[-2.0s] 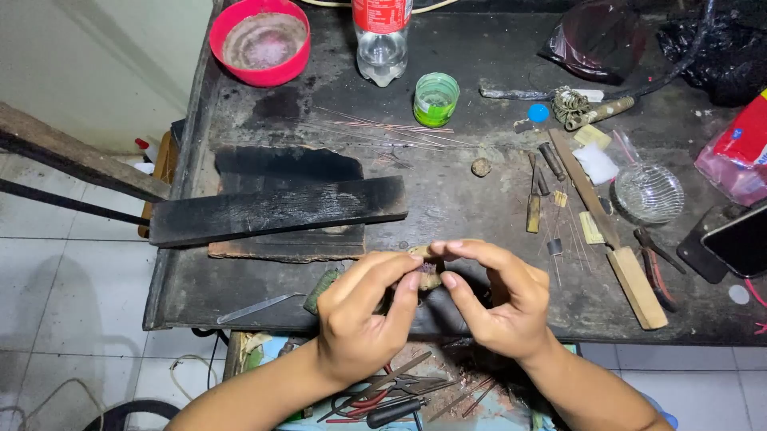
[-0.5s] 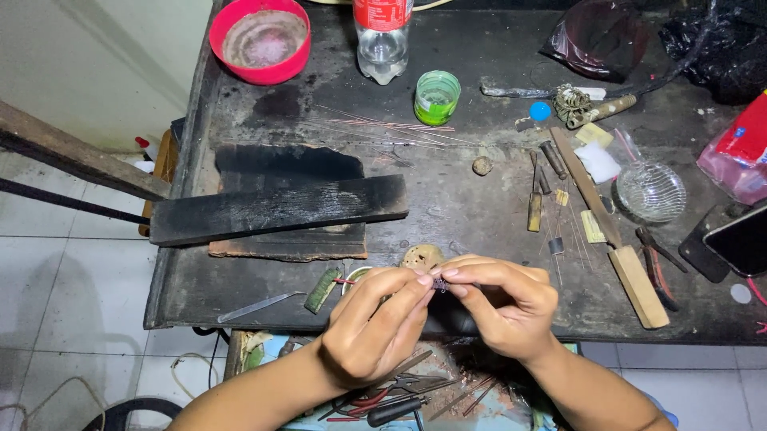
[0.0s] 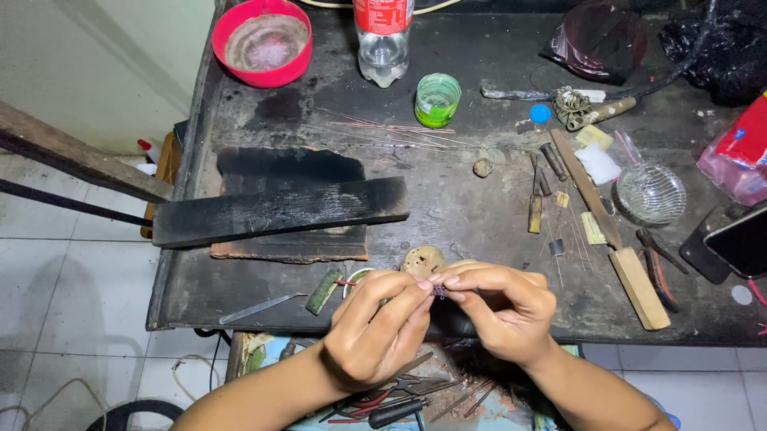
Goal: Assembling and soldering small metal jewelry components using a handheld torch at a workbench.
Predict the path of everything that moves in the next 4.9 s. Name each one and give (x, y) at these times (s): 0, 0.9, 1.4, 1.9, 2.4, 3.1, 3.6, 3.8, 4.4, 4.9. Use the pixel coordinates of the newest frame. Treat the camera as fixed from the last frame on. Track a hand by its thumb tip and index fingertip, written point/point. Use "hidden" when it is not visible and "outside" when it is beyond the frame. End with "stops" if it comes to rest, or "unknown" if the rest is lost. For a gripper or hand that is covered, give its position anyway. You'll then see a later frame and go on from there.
small dark patterned metal ring: (440, 290) (438, 297) (440, 308) (441, 309) (440, 309) (440, 301) stops
left hand: (424, 300)/(422, 287) (425, 305)/(425, 289) (428, 313)/(427, 297) (428, 316)/(426, 300) (429, 317)/(428, 301) (428, 309)/(425, 304) (430, 314)/(429, 301) stops
right hand: (452, 287)/(450, 285) (449, 295)/(449, 291) (449, 305)/(449, 305) (450, 305)/(450, 307) (451, 306)/(451, 306) (453, 300)/(452, 298) stops

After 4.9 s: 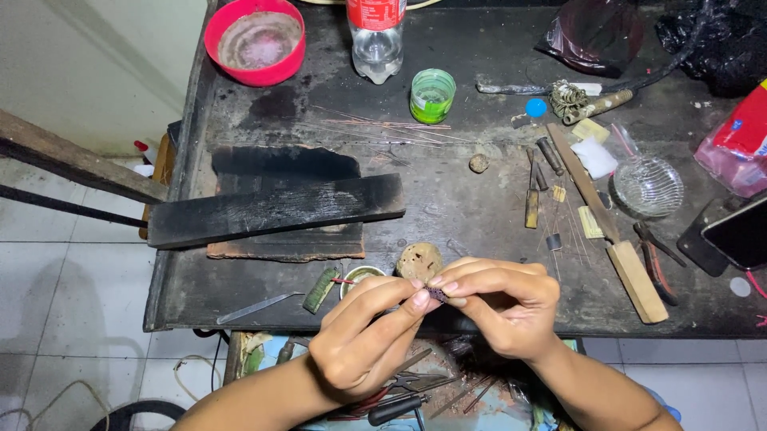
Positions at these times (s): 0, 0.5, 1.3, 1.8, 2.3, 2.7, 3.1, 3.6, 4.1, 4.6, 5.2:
small dark patterned metal ring: (437, 293) (438, 293) (437, 291) (435, 296) (432, 300) (431, 303) (433, 304) (446, 301) (445, 305) (448, 317) (448, 322)
left hand: (421, 311)/(424, 296) (424, 307)/(424, 294) (417, 301)/(421, 290) (421, 293)/(427, 285) (438, 308)/(436, 295) (439, 311)/(437, 296) (436, 307)/(435, 293) (423, 304)/(428, 296) (424, 303)/(429, 297) (425, 317)/(433, 309) (422, 319)/(436, 314)
right hand: (448, 296)/(448, 293) (450, 295)/(450, 292) (448, 297)/(449, 292) (447, 305)/(455, 286) (454, 312)/(450, 294) (454, 320)/(449, 298) (446, 317)/(451, 300) (455, 309)/(467, 298) (454, 322)/(465, 305) (449, 320)/(465, 314) (459, 334)/(471, 322)

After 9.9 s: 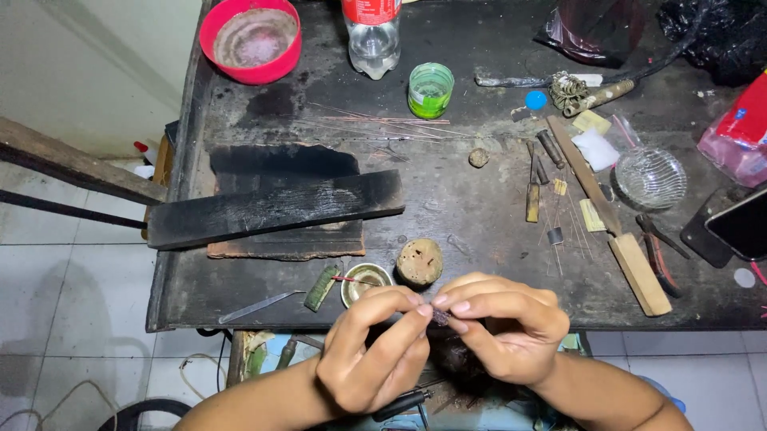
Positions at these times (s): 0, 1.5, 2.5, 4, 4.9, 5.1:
small dark patterned metal ring: (440, 316) (441, 335) (441, 335) (432, 309) (439, 306) (442, 300)
left hand: (418, 322)/(422, 307) (433, 353)/(426, 337) (431, 356)/(427, 337) (436, 314)/(430, 301) (435, 312)/(443, 297) (429, 305)/(447, 306)
right hand: (453, 317)/(456, 310) (458, 341)/(455, 329) (457, 337)/(454, 329) (446, 329)/(468, 322) (447, 330)/(460, 317) (428, 322)/(450, 298)

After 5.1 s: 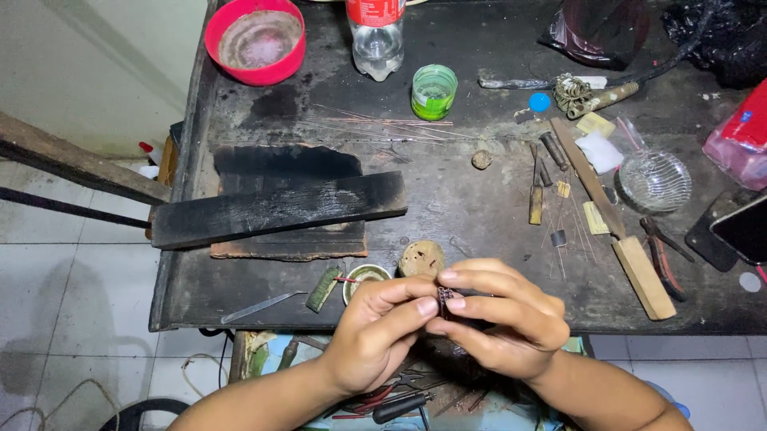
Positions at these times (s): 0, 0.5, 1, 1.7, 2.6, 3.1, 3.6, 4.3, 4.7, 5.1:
left hand: (431, 307)/(450, 308) (436, 314)/(450, 301) (429, 297)/(445, 293) (417, 284)/(432, 277) (436, 303)/(432, 287) (432, 307)/(430, 294) stops
right hand: (430, 324)/(453, 300) (440, 319)/(482, 276) (430, 323)/(473, 262) (454, 291)/(452, 279) (453, 303)/(457, 293) (454, 308)/(457, 301) stops

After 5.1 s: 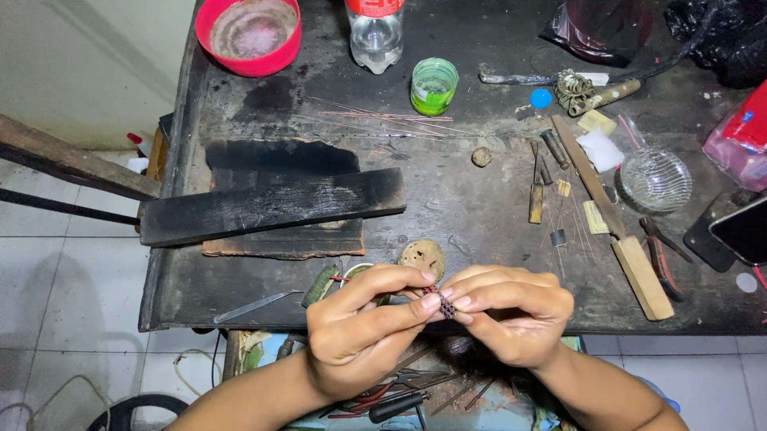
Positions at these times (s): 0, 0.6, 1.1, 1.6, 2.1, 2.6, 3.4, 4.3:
small dark patterned metal ring: (446, 306) (442, 302) (441, 293) (441, 288) (448, 298) stops
left hand: (431, 312)/(433, 302) (436, 306)/(426, 298) (447, 311)/(429, 303) (446, 307)/(428, 294) (452, 316)/(437, 296) stops
right hand: (458, 312)/(458, 307) (454, 307)/(453, 296) (453, 285)/(443, 276) (453, 282)/(445, 275) (459, 287)/(449, 282) (463, 293)/(453, 290) stops

